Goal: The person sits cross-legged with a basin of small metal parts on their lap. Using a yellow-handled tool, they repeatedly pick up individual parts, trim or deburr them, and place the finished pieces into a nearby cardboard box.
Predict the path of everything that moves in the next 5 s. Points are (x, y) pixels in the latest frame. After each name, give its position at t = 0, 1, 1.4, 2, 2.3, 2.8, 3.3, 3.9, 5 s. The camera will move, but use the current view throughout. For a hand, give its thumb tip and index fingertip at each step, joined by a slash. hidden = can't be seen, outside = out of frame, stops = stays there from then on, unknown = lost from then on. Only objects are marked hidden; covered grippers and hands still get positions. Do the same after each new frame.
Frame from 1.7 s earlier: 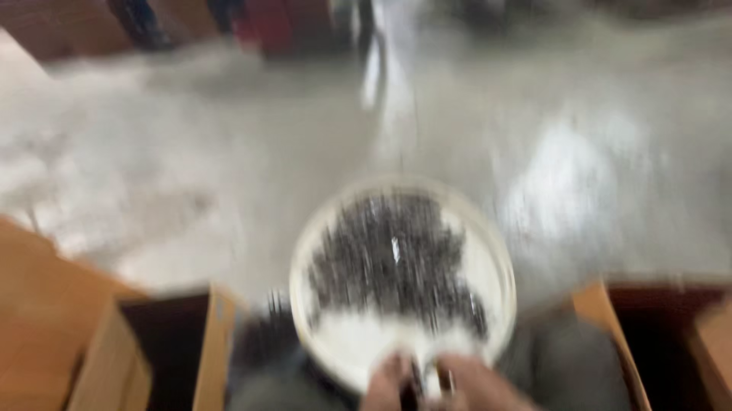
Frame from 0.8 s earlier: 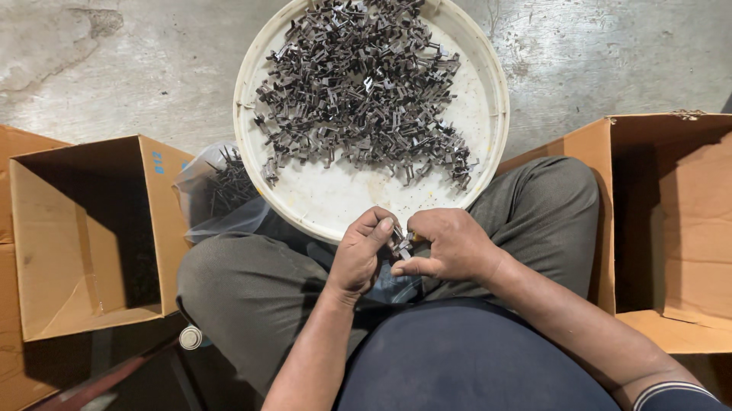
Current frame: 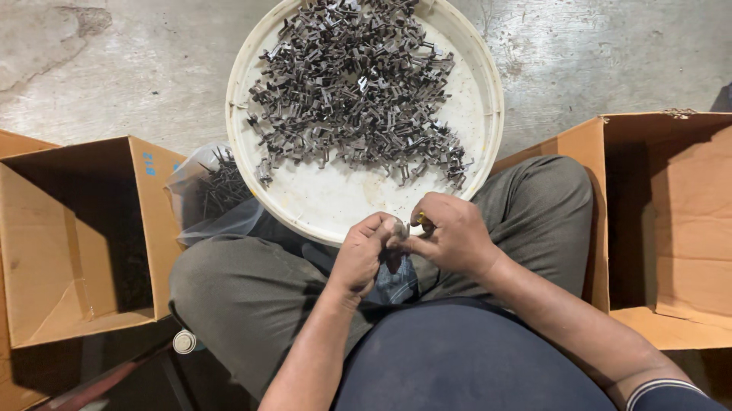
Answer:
yellow-handled knife: (421, 218) (424, 226) (422, 224) (415, 219) (398, 238) (440, 170) (418, 240) (436, 239) (413, 234)
small dark metal part: (396, 231) (405, 226) (401, 222) (390, 231) (372, 238) hidden hidden hidden hidden
left hand: (390, 220)/(398, 229) (388, 217)/(398, 230) (385, 217)/(397, 227) (377, 218)/(385, 221) (357, 213)/(367, 213) (382, 227)/(376, 220) (406, 232)/(410, 226) (396, 233)/(401, 237) (382, 246)/(388, 238)
right hand: (397, 241)/(421, 220) (396, 238)/(434, 230) (396, 239)/(431, 231) (398, 236)/(396, 226) (392, 252)/(380, 232) (435, 180)/(441, 176) (417, 252)/(410, 232) (420, 253)/(423, 249) (395, 253)/(423, 242)

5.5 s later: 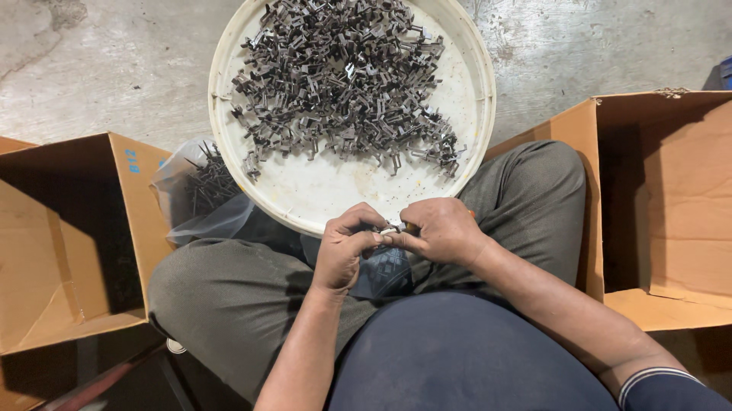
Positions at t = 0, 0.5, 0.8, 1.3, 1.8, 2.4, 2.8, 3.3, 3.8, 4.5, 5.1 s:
yellow-handled knife: (408, 225) (417, 216) (427, 217) (404, 210) (405, 210) (406, 210) (408, 211) (411, 207) (400, 210) (399, 216) (414, 197)
small dark metal part: (390, 228) (396, 215) (398, 219) (381, 218) (384, 217) (384, 217) (384, 217) (378, 216) (376, 225) (377, 227) (390, 208)
left hand: (376, 230)/(381, 223) (390, 211)/(391, 208) (386, 213)/(392, 210) (369, 209)/(376, 210) (373, 215)/(377, 215) (369, 216)/(375, 214) (369, 216)/(375, 214) (360, 207)/(371, 217) (364, 203)/(367, 225) (367, 205)/(369, 226) (383, 212)/(387, 223)
right hand: (386, 231)/(410, 221) (405, 220)/(400, 213) (404, 229)/(409, 218) (381, 220)/(409, 210) (384, 222)/(413, 216) (384, 220)/(414, 214) (384, 222)/(416, 217) (388, 221)/(397, 207) (385, 229)/(405, 212) (385, 229)/(405, 221) (397, 201)/(392, 204)

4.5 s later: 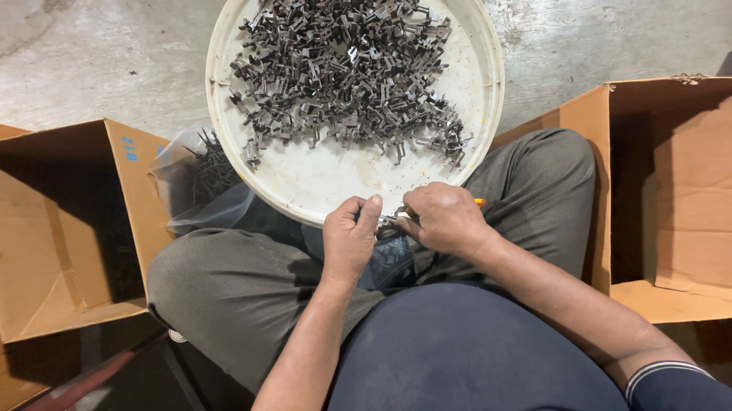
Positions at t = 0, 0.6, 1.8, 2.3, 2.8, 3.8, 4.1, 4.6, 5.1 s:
yellow-handled knife: (409, 209) (425, 189) (407, 220) (406, 219) (403, 224) (402, 220) (404, 222) (408, 220) (412, 217)
small dark metal part: (387, 220) (401, 200) (391, 226) (391, 228) (392, 228) (383, 222) (383, 224) (379, 226) (388, 228)
left hand: (377, 197)/(379, 219) (394, 205)/(398, 216) (382, 201)/(389, 212) (382, 202)/(389, 214) (383, 201)/(389, 215) (371, 200)/(377, 213) (372, 200)/(379, 212) (371, 201)/(377, 214) (368, 207)/(378, 209)
right hand: (395, 222)/(415, 213) (407, 194)/(402, 196) (387, 247)/(415, 221) (386, 249)/(414, 220) (387, 248)/(414, 228) (397, 229)/(387, 212) (396, 232)/(387, 217) (400, 214)/(394, 203) (396, 256)/(401, 214)

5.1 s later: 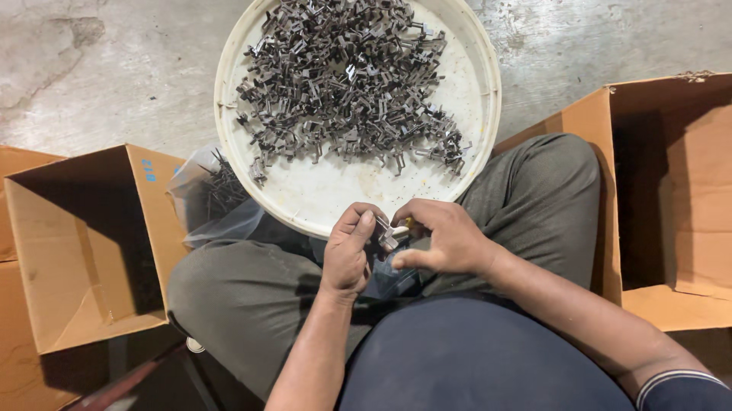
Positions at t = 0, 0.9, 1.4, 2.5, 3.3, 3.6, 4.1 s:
yellow-handled knife: (409, 224) (407, 242) (417, 211) (413, 226) (396, 215) (402, 173) (394, 196)
small dark metal part: (388, 235) (391, 238) (393, 214) (398, 224) (349, 226) hidden hidden
left hand: (368, 215)/(378, 217) (377, 217)/(385, 223) (383, 217)/(393, 227) (384, 223)/(394, 232) (334, 205)/(341, 202) (343, 206)/(351, 208) (370, 211)/(371, 201)
right hand: (395, 262)/(399, 221) (388, 266)/(415, 241) (388, 232)/(419, 218) (391, 242)/(420, 228) (382, 211)/(379, 192) (395, 174)/(413, 172) (391, 208)/(393, 198)

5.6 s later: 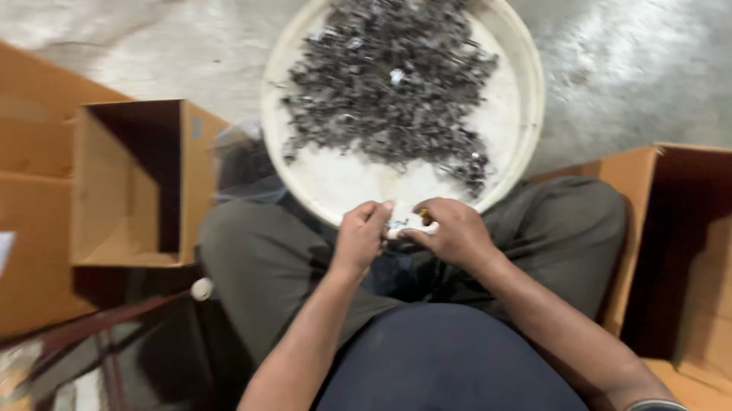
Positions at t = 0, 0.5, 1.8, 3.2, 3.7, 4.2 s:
yellow-handled knife: (423, 212) (420, 223) (411, 235) (434, 216) (439, 230) (426, 215)
small dark metal part: (398, 223) (401, 230) (395, 230) hidden (417, 239) (388, 212)
left hand: (384, 219)/(385, 231) (394, 211)/(393, 232) (390, 210)/(388, 229) (389, 210)/(388, 222) (412, 223)/(411, 228) (370, 218)/(378, 207)
right hand: (413, 240)/(423, 218) (406, 240)/(429, 229) (414, 239)/(419, 244) (422, 231)/(433, 234) (412, 235)/(420, 232) (415, 228)/(419, 204)

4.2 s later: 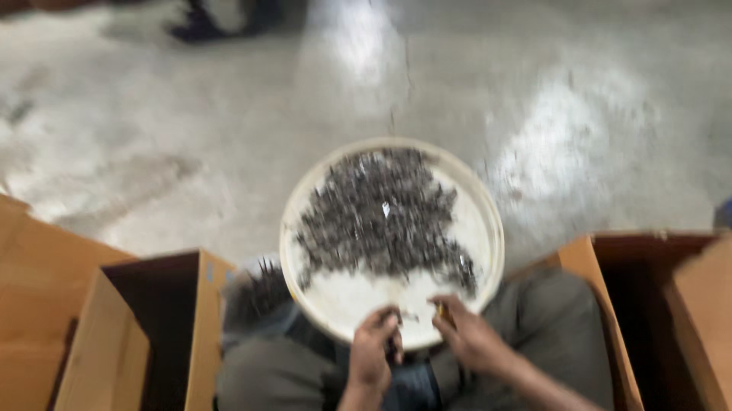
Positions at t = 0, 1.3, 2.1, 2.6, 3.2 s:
small dark metal part: (407, 315) (419, 321) (419, 327) (417, 328) (415, 336)
left hand: (394, 321)/(398, 312) (406, 323)/(410, 318) (411, 325)/(414, 326) stops
right hand: (435, 323)/(433, 303) (421, 325)/(445, 323) stops

